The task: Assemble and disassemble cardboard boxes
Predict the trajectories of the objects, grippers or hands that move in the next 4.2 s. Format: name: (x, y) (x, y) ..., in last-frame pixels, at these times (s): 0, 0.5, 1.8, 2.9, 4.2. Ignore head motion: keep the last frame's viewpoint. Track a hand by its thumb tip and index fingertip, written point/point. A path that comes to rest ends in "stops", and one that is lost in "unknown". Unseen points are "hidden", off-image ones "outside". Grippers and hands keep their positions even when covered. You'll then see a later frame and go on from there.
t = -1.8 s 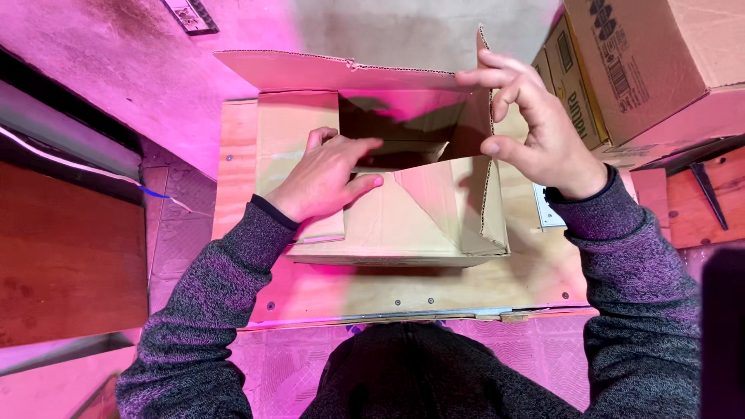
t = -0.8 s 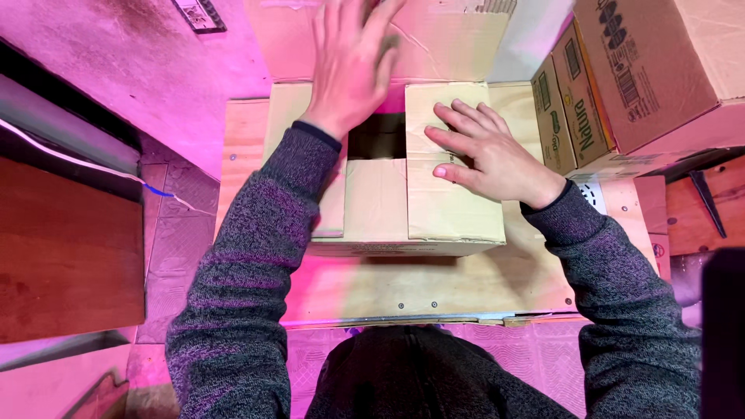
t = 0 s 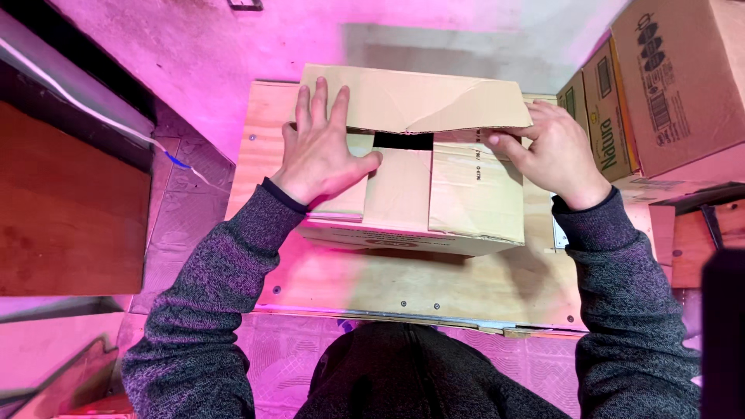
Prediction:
Okey tuna cardboard box: (410, 163) (411, 164) (440, 147) (440, 136) (477, 143)
left hand: (379, 163)/(344, 94) (358, 147)/(315, 70) (256, 95)/(257, 28) (303, 100)/(295, 25) (388, 59)/(364, 95)
right hand: (494, 139)/(493, 130) (515, 136)/(512, 108) (508, 159)/(531, 125) (496, 123)/(535, 48) (608, 196)/(514, 174)

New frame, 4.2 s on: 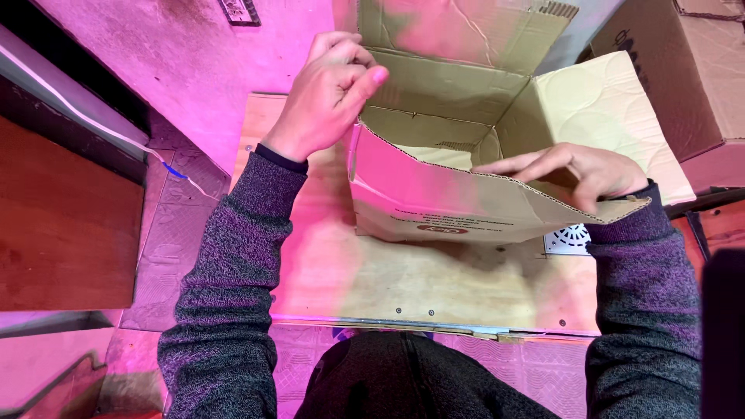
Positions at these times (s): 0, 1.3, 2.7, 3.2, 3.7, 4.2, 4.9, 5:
Okey tuna cardboard box: (466, 151) (446, 142) (442, 142) (442, 142) (446, 146) (437, 141) (415, 131) (403, 141)
left hand: (380, 74)/(358, 107) (395, 211)/(403, 157) (485, 198)/(471, 174) (500, 198)/(507, 149) (495, 190)/(486, 170) (487, 153)/(465, 113) (208, 196)/(252, 145) (228, 188)/(268, 155)
right hand: (589, 199)/(502, 180) (552, 24)/(542, 12) (501, 125)/(497, 124) (504, 113)/(514, 85) (489, 167)/(474, 157) (554, 144)/(578, 116) (517, 240)/(561, 201) (510, 239)/(545, 204)

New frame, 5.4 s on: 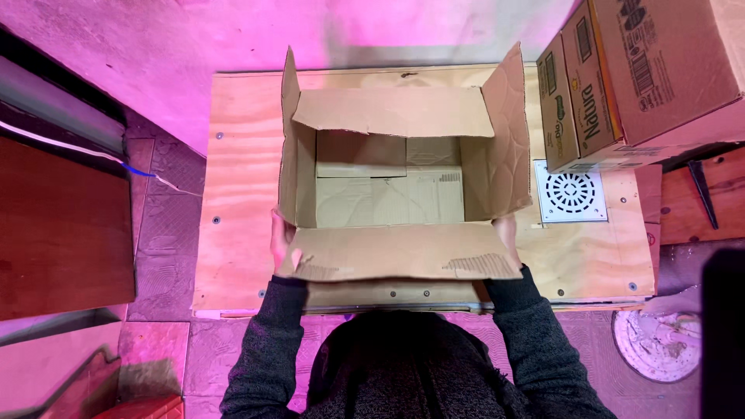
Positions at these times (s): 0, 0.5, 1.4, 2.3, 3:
Okey tuna cardboard box: (402, 175) (407, 167) (395, 158) (400, 143) (398, 146)
left hand: (268, 212)/(282, 195) (312, 249)/(302, 204) (293, 200)/(299, 187) (361, 232)/(363, 189) (448, 195)/(445, 153)
right hand: (500, 222)/(514, 198) (495, 231)/(499, 203) (438, 154)/(443, 112) (442, 73)/(454, 36) (527, 164)/(535, 147)

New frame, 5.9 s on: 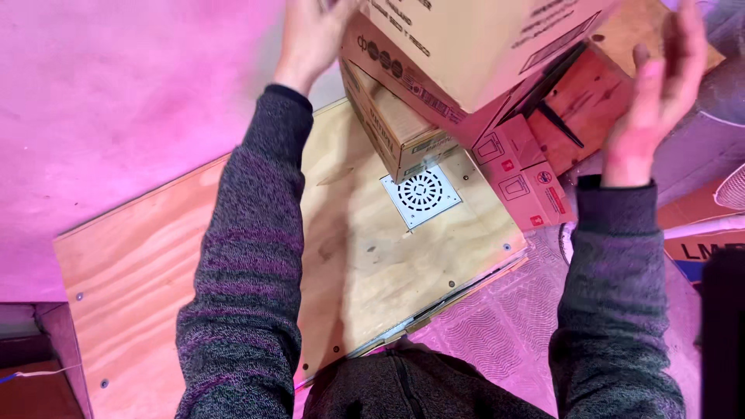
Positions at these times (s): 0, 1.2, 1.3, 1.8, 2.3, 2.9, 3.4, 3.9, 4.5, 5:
Okey tuna cardboard box: (489, 29) (463, 26) (463, 26) (463, 26) (463, 26) (463, 26) (505, 15) (192, 186) (224, 259) (231, 254)
right hand: (638, 60)/(666, 16) (464, 223)/(465, 212) (407, 294)/(401, 285) (297, 229)/(285, 186) (289, 262)/(288, 260) (467, 208)/(464, 199) outside (350, 315)/(354, 231) (314, 289)/(321, 260) (232, 311)/(230, 282)

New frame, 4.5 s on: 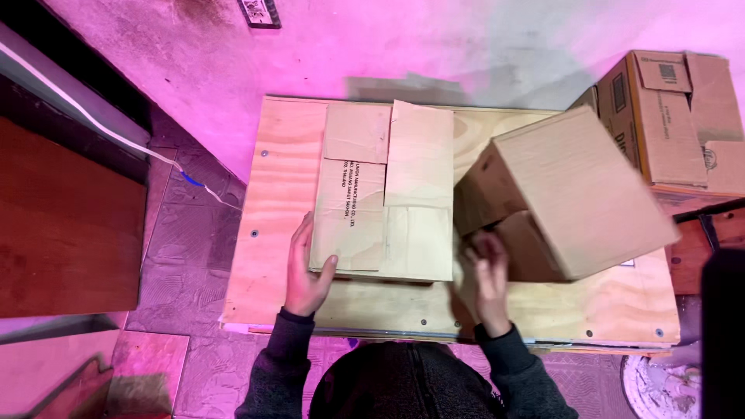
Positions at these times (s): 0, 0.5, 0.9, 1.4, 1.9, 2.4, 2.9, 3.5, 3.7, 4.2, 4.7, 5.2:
Okey tuna cardboard box: (384, 190) (386, 188) (386, 198) (391, 190) (401, 193) (383, 198) (373, 191) (349, 168) (345, 167) (397, 172) (405, 180) (439, 176)
left hand: (336, 258)/(315, 221) (387, 278)/(357, 212) (327, 251)/(326, 207) (285, 229)/(278, 230) (315, 264)/(269, 240) (392, 263)/(372, 238) (260, 283)/(276, 256) (393, 282)/(405, 250) (373, 285)/(394, 248) (372, 260)/(371, 244) (350, 231)/(350, 213) (382, 243)/(408, 195)
right hand: (479, 261)/(491, 240) (416, 238)/(429, 214) (396, 244)/(397, 217) (440, 306)/(441, 285) (494, 271)/(502, 272) (534, 313)/(568, 243) (458, 273)/(451, 223) (409, 255)/(417, 212) (402, 235)/(408, 209) (409, 284)/(416, 281) (414, 304)/(419, 297) (501, 218)/(510, 209)

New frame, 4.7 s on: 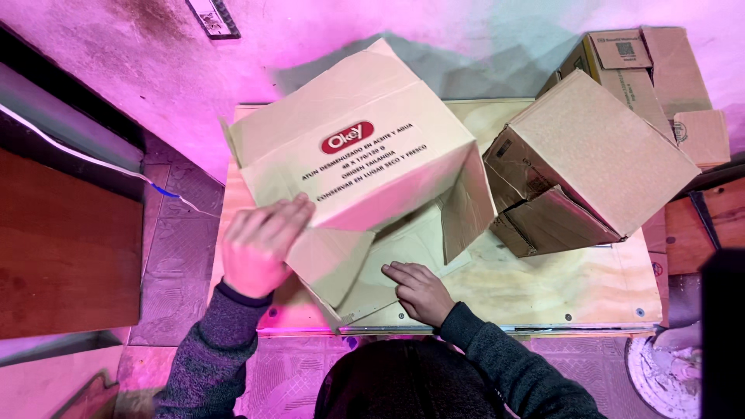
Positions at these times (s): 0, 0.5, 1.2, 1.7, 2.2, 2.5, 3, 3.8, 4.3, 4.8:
Okey tuna cardboard box: (361, 175) (387, 169) (362, 173) (335, 221) (335, 225) (350, 168) (373, 161) stops
plain brown cardboard box: (588, 166) (588, 166) (588, 166) (588, 166) (588, 166) (588, 166) (588, 166) (503, 205) (390, 195) (422, 147)
left hand: (310, 228)/(310, 210) (348, 239)/(368, 189) (326, 237)/(289, 174) (356, 272)/(349, 222) (300, 326)/(294, 273) (304, 223)/(300, 193) (423, 205)/(415, 160) (412, 214)/(382, 149) (320, 191)/(325, 166) (309, 166)/(316, 148)
right hand: (391, 298)/(397, 291) (470, 207)/(480, 198) (490, 207)/(522, 191) (465, 233)/(510, 216) (423, 305)/(451, 263) (417, 250)/(445, 220) (679, 241)/(718, 212) (509, 274)/(510, 213) (457, 182)/(452, 162) (473, 141)/(475, 137)

